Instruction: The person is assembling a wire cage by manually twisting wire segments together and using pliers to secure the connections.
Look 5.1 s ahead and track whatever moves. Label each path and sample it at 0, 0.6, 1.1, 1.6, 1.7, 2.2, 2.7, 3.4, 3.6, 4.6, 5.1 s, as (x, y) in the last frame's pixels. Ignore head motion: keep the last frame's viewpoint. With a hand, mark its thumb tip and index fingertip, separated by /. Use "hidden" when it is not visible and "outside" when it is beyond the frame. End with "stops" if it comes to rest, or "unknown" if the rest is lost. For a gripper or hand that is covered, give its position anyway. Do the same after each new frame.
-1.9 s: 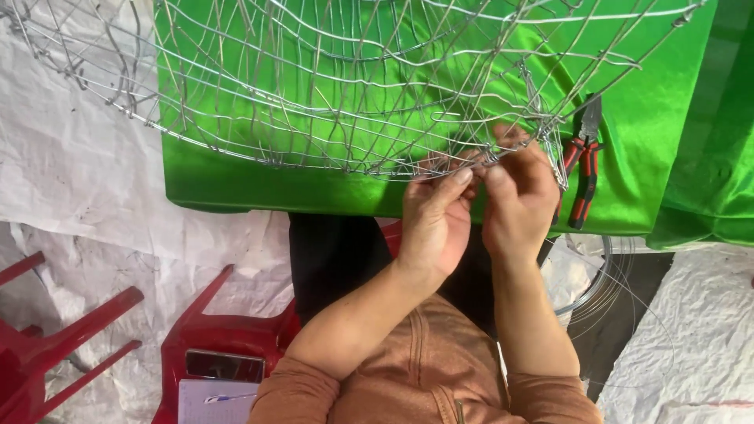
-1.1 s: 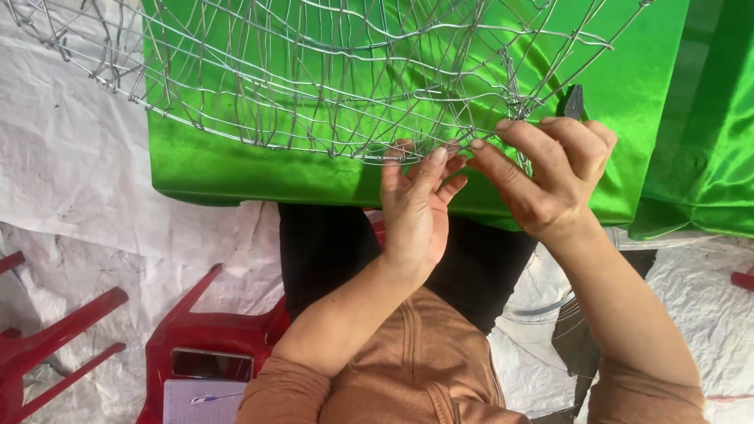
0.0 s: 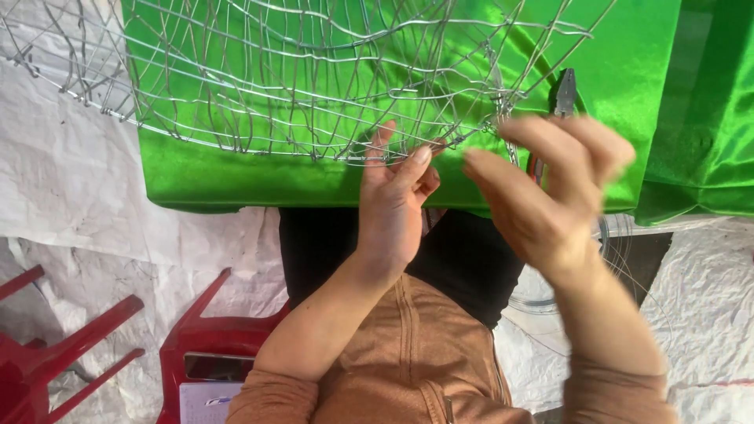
silver wire mesh cage: (312, 68) (302, 54) (290, 45) (275, 16) (264, 10) (240, 7) (274, 41) (297, 65) (307, 71) (271, 77) (285, 68)
red and black pliers: (556, 124) (569, 132) (631, 217) (436, 217) (429, 205) (413, 203) (434, 221) (443, 217) (445, 219) (422, 225) (423, 226)
left hand: (426, 154)/(397, 123) (428, 159)/(436, 153) (468, 154)/(419, 131) (421, 160)/(381, 150) (404, 164)/(366, 153) (376, 177)/(337, 154) (405, 189)/(378, 170) (408, 190)/(385, 181) (400, 190)/(378, 186) (357, 201)/(334, 202) (362, 192)/(350, 204)
right hand: (467, 156)/(469, 152) (545, 162)/(560, 168) (624, 253)/(607, 246) (423, 269)/(404, 243) (426, 262)/(400, 240) (411, 252)/(391, 228) (428, 258)/(411, 227) (439, 254)/(424, 221) (444, 254)/(431, 225) (423, 254)/(396, 223) (427, 253)/(402, 229)

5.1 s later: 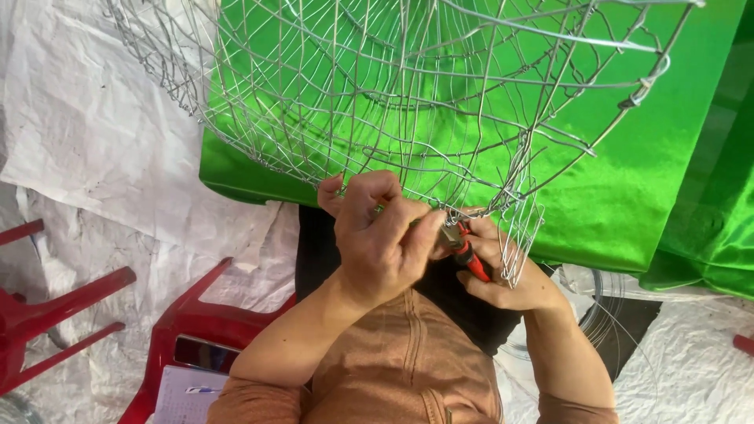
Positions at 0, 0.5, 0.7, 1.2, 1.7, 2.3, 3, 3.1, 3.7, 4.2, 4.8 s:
silver wire mesh cage: (395, 92) (416, 94) (420, 94) (416, 93) (432, 86) (412, 90) (408, 94) (408, 95) stops
red and black pliers: (463, 251) (479, 268) (477, 276) (502, 305) (582, 306) (591, 184) stops
left hand: (439, 210)/(421, 219) (465, 229)/(454, 215) (470, 239)/(466, 223) (442, 266)/(429, 264) (452, 238)/(439, 247) (460, 226)/(442, 201) (466, 223)/(436, 190) (467, 224)/(440, 194) (476, 222)/(450, 203) (473, 226)/(445, 206) (480, 216)/(495, 211)
right hand: (458, 277)/(440, 250) (461, 297)/(457, 267) (453, 314)/(450, 283) (475, 335)/(468, 304) (530, 317)/(542, 305) (586, 223)/(608, 217) (480, 239)/(473, 221) (479, 235)/(472, 221) (488, 229)/(483, 241) (489, 233)/(484, 231) (494, 226)/(496, 239)

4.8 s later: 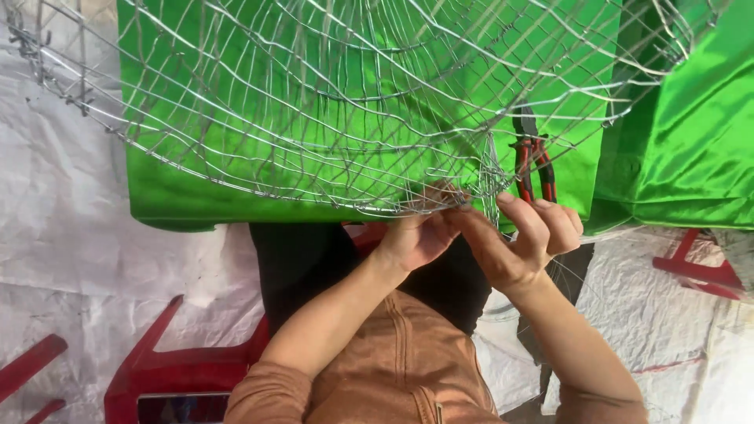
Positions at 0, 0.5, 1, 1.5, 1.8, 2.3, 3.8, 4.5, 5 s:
silver wire mesh cage: (353, 92) (346, 98) (350, 100) (349, 112) (350, 114) (352, 109) (354, 103) (354, 96) (405, 101)
left hand: (440, 198)/(453, 191) (449, 176)/(467, 178) (459, 172)/(468, 168) (460, 170)/(474, 183) (466, 177)/(474, 169) (465, 178)/(475, 172) (451, 192)/(471, 196) (445, 231)/(448, 219) (427, 235)/(423, 228)
right hand: (462, 205)/(465, 217) (465, 204)/(459, 209) (460, 203)/(467, 216) (442, 204)/(451, 204) (455, 186)/(456, 194) (487, 161)/(471, 189) (473, 198)/(466, 202) (530, 234)/(511, 220) (566, 194)/(572, 191)

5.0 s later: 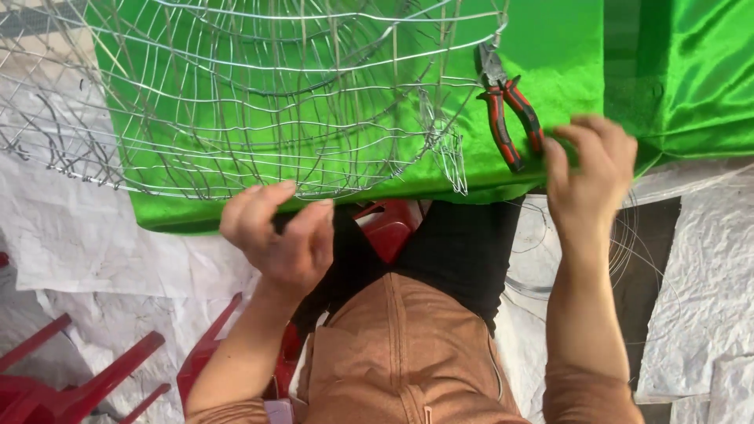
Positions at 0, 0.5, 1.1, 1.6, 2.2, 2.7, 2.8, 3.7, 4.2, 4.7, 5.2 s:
silver wire mesh cage: (259, 82) (255, 82) (242, 105) (242, 105) (242, 105) (254, 98) (257, 97) (253, 95) (259, 94) (262, 93) (259, 103)
red and black pliers: (503, 100) (501, 95) (601, 234) (279, 296) (375, 271) (408, 246) (403, 246) (409, 238) (410, 237) (420, 238) (423, 216)
left hand: (324, 211)/(326, 205) (360, 171)/(365, 180) (429, 213)/(438, 206) (424, 225)/(421, 230) (399, 254)/(396, 245) (353, 205)/(356, 204) (352, 201)/(360, 204) (366, 180)/(367, 189) (371, 180)/(366, 174) (371, 180)/(386, 170) (374, 186)/(379, 168)
right hand: (545, 142)/(551, 137) (496, 124)/(526, 122) (610, 253)/(610, 250) (285, 310)/(280, 298) (358, 297)/(367, 290) (417, 294)/(383, 259) (420, 295)/(378, 261) (449, 281)/(415, 268) (447, 277)/(417, 257) (442, 301)/(408, 259) (434, 248)/(428, 218)

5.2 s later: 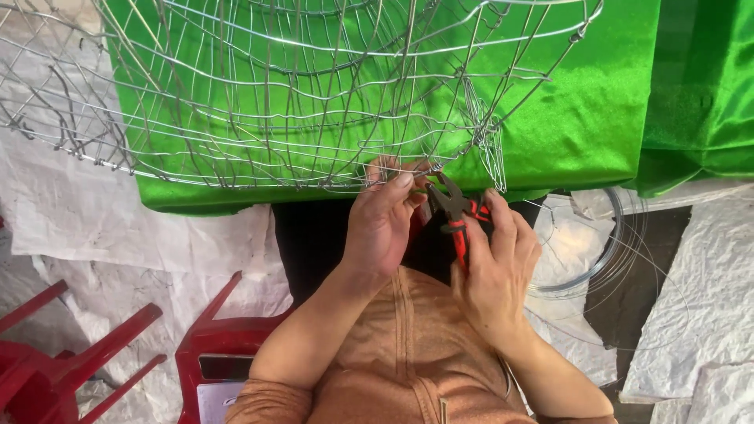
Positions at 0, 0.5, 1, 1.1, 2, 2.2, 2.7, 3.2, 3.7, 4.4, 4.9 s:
red and black pliers: (459, 216) (462, 212) (457, 210) (456, 210) (477, 215) (471, 218) (481, 214) (470, 208) (468, 204) (472, 198) (472, 207)
left hand: (410, 179)/(415, 160) (410, 174)/(411, 165) (415, 173)/(410, 171) (415, 173)/(411, 172) (412, 175)/(412, 178) (413, 172)/(412, 172) (395, 217)/(374, 214) (404, 187)/(399, 186) (413, 172)/(415, 172) (431, 176)/(437, 172) (412, 175)/(429, 177)
right hand: (466, 248)/(464, 218) (469, 244)/(464, 215) (467, 235)/(462, 215) (470, 237)/(463, 216) (481, 247)/(472, 219) (476, 254)/(464, 221) (482, 236)/(477, 219) (478, 222)/(477, 214) (478, 210)/(478, 211) (489, 225)/(478, 203) (503, 248)/(489, 218)

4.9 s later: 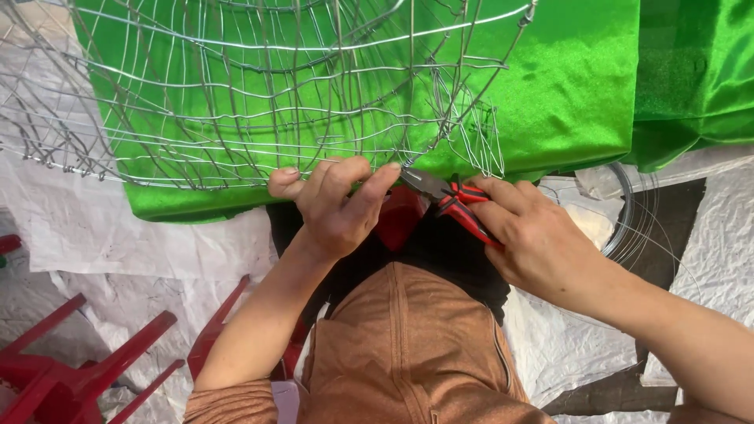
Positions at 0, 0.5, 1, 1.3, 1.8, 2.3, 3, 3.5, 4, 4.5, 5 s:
silver wire mesh cage: (259, 80) (270, 73) (268, 90) (258, 106) (244, 108) (285, 98) (307, 89) (302, 87) (288, 88) (285, 89) (281, 89)
red and black pliers: (454, 198) (467, 206) (513, 192) (508, 183) (463, 199) (473, 191) (484, 195) (495, 201) (492, 188) (486, 203) (474, 213)
left hand: (380, 170)/(399, 171) (381, 172)/(394, 178) (393, 165)/(383, 176) (350, 168)/(367, 188) (358, 172)/(347, 193) (361, 179)/(376, 202) (358, 191)/(387, 207) (373, 179)/(386, 203) (403, 168)/(379, 199) (390, 175)/(388, 195) (380, 173)/(384, 191)
right hand: (488, 238)/(471, 208) (511, 250)/(460, 224) (506, 179)/(513, 164) (506, 150)/(491, 142) (561, 177)/(453, 140) (506, 174)/(520, 162) (546, 219)/(569, 239) (550, 241)/(559, 244) (531, 223)/(525, 200) (531, 237)/(542, 235) (524, 276)/(539, 270)

